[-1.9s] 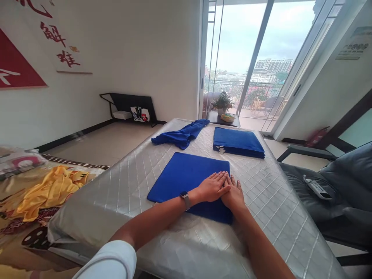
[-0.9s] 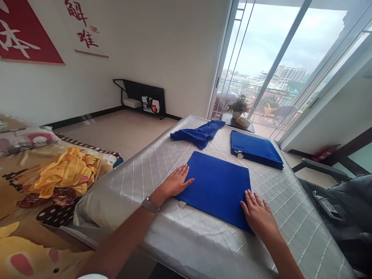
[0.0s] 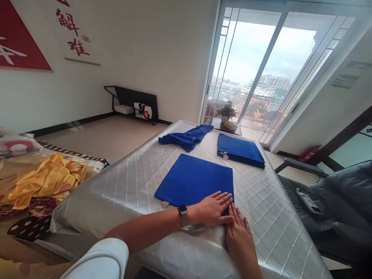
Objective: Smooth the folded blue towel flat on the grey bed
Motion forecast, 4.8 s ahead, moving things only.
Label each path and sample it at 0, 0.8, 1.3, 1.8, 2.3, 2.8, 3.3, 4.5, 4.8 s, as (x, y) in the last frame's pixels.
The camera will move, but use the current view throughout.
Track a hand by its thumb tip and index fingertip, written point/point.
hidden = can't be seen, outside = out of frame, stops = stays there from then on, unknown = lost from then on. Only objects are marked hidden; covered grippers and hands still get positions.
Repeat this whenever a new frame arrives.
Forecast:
left hand: (233, 221)/(235, 201) (178, 197)/(177, 179) unknown
right hand: (229, 222)/(227, 207) (230, 221)/(229, 208) (223, 201)/(226, 190) (222, 190)/(227, 182) (225, 193)/(225, 182) unknown

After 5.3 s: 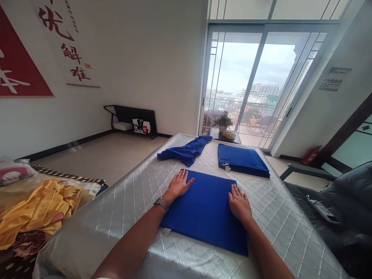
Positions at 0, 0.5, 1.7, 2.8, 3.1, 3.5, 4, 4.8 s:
left hand: (193, 179)/(187, 171) (194, 179)/(187, 172) (238, 189)/(235, 182) (194, 176)/(187, 169) (194, 176)/(188, 169) (193, 176)/(188, 169) (209, 179)/(204, 173) (200, 179)/(194, 172)
right hand: (230, 194)/(232, 186) (228, 187)/(232, 180) (230, 191)/(231, 182) unknown

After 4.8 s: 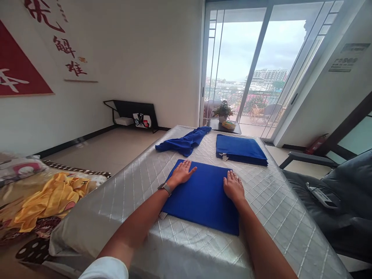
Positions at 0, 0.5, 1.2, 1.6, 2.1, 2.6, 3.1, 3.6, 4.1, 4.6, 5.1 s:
left hand: (197, 168)/(192, 162) (190, 167)/(185, 161) (189, 166)/(184, 161) (221, 179)/(219, 170) (217, 174)/(214, 167) (191, 167)/(187, 161) (192, 166)/(187, 160) (192, 166)/(187, 160) (210, 178)/(205, 167) (215, 185)/(213, 174) (186, 177)/(182, 168)

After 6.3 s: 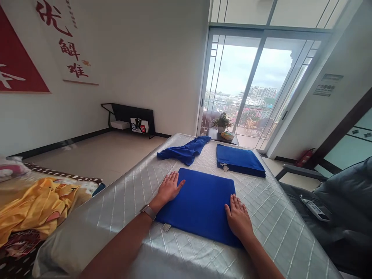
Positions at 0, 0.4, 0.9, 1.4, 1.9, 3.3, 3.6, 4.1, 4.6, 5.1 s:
left hand: (185, 181)/(179, 173) (229, 208)/(226, 194) (198, 203)/(196, 189) (186, 204)/(182, 188) (188, 203)/(187, 186) (181, 221)/(176, 197) (181, 221)/(176, 197) (179, 219)/(175, 199) (231, 216)/(231, 200) (199, 201)/(196, 188)
right hand: (227, 206)/(231, 196) (228, 208)/(229, 197) (228, 207)/(231, 196) (228, 213)/(231, 201) (229, 230)/(231, 215) (229, 232)/(232, 215) (225, 218)/(228, 205) (225, 211)/(229, 200) stops

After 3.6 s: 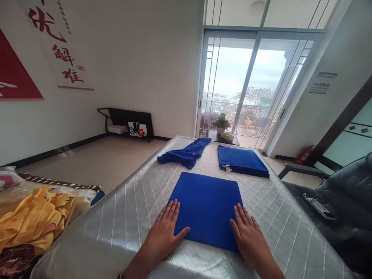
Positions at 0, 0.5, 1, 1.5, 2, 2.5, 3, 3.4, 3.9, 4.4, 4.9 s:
left hand: (187, 228)/(180, 203) (184, 226)/(179, 204) (239, 220)/(237, 203) (204, 206)/(200, 191) (189, 201)/(182, 188) (188, 201)/(182, 188) (187, 201)/(183, 187) (188, 201)/(182, 187) (236, 204)/(231, 191) (209, 193)/(203, 182) unknown
right hand: (232, 223)/(235, 208) (231, 215)/(235, 203) (235, 217)/(234, 203) (234, 214)/(236, 202) (233, 213)/(236, 202) (232, 197)/(235, 188) stops

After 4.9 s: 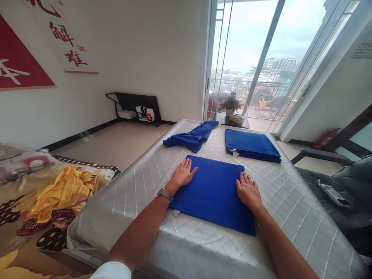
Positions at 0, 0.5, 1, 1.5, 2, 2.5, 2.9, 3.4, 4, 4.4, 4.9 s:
right hand: (238, 181)/(242, 173) (235, 173)/(240, 167) stops

